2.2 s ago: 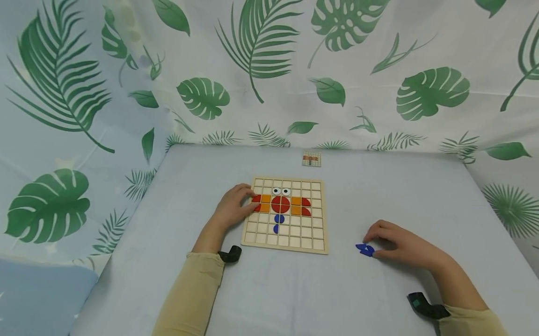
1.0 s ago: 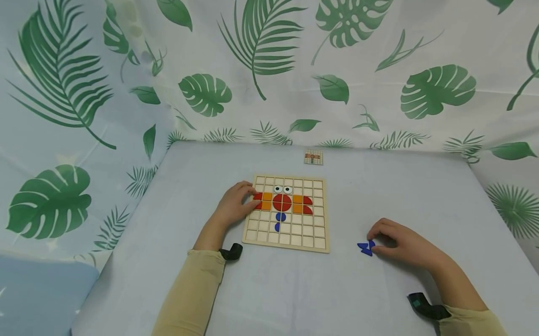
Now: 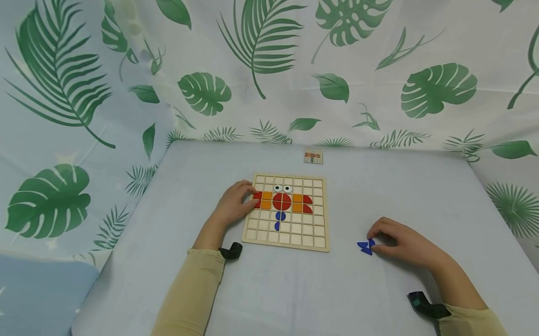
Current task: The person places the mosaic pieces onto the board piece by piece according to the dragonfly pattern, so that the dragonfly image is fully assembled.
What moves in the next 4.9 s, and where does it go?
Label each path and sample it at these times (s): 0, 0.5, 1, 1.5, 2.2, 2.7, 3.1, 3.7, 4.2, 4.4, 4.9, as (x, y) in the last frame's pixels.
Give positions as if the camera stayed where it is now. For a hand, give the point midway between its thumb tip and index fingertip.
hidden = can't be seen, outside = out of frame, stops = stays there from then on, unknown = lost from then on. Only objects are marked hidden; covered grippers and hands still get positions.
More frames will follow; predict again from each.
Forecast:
blue semicircle mosaic piece: (371, 243) (371, 238) (353, 224) (324, 214) (289, 217) (285, 223) stops
right hand: (378, 242) (380, 238) (360, 226) (331, 216) (297, 219) (291, 225) (291, 225) (293, 224) (292, 224) (293, 223) (300, 214)

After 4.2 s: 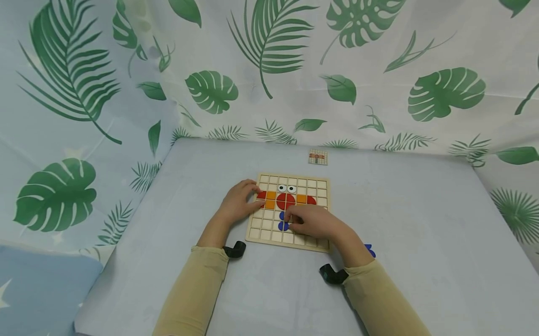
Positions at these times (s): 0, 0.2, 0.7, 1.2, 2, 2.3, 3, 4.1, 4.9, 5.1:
blue semicircle mosaic piece: (368, 246) (368, 246) (368, 246) (368, 246) (368, 246) (368, 246) (367, 239) (365, 235) (349, 223) (335, 218)
right hand: (297, 225) (297, 223) (305, 214) (338, 209) (378, 233) (374, 239) (374, 240) (372, 236) (356, 225) (343, 220)

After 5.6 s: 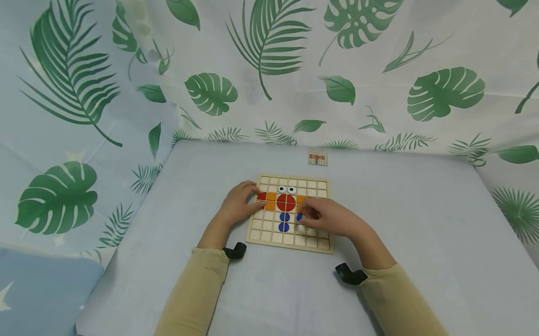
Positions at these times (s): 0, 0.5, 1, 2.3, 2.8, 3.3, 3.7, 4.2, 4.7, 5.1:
blue semicircle mosaic piece: (300, 217) (283, 224) (280, 233) (280, 237) stops
right hand: (309, 219) (293, 225) (287, 235) (286, 237) (286, 237) (286, 236) (289, 231) (339, 217) (381, 233) (381, 243)

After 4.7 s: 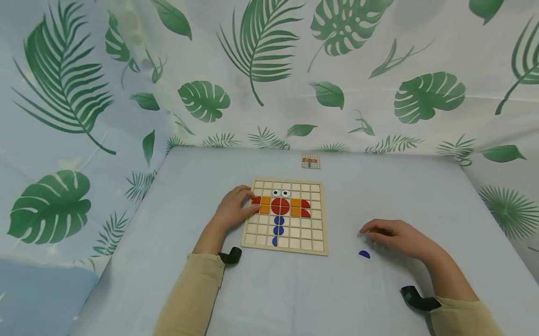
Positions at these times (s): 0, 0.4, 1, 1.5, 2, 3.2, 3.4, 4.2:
blue semicircle mosaic piece: (365, 254) (365, 254) (363, 253) (363, 251) (362, 250) (306, 225) (297, 225) (282, 236)
right hand: (373, 233) (373, 243) (370, 253) (368, 252) (368, 249) (314, 227) (305, 227) (288, 238)

